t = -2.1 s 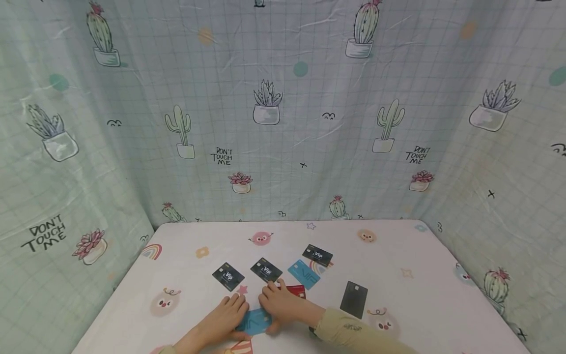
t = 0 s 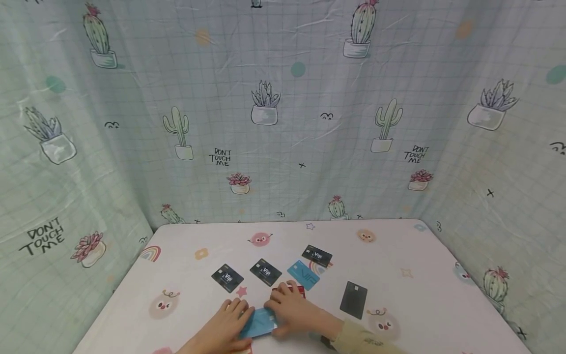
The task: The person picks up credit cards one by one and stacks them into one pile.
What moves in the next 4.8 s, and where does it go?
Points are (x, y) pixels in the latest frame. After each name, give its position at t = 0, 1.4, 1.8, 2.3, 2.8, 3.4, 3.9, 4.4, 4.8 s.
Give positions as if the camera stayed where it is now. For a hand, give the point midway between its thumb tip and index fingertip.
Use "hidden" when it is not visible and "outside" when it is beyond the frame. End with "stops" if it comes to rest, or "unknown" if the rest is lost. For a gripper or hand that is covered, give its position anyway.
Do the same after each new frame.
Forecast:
blue VIP card: (258, 323) (281, 311) (284, 306) (286, 302) (287, 296) (288, 292) (289, 292) (288, 295) (288, 296)
left hand: (253, 327) (272, 315) (273, 310) (275, 304) (276, 298) (275, 295) (276, 295) (275, 299) (276, 300)
right hand: (265, 322) (288, 312) (292, 307) (293, 302) (294, 296) (296, 292) (296, 293) stops

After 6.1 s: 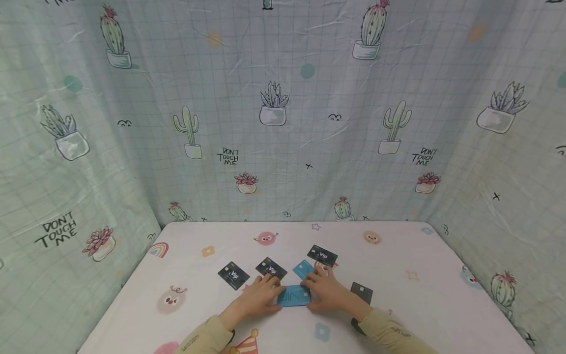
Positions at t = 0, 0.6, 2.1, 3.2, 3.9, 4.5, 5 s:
left hand: (283, 299) (282, 299) (286, 284) (297, 275) stops
right hand: (302, 296) (302, 296) (312, 285) (311, 283) (311, 282) (314, 279) (315, 277)

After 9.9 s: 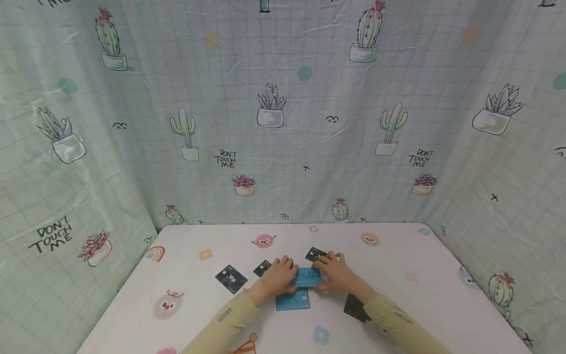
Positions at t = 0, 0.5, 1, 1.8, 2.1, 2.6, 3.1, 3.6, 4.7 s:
blue VIP card: (307, 277) (306, 278) (304, 281) (300, 287) (298, 288) (293, 295) stops
left hand: (296, 280) (296, 281) (293, 285) (289, 291) (286, 292) (282, 297) (280, 299) stops
right hand: (312, 280) (312, 281) (310, 284) (308, 289) (307, 291) (303, 295) (303, 297) stops

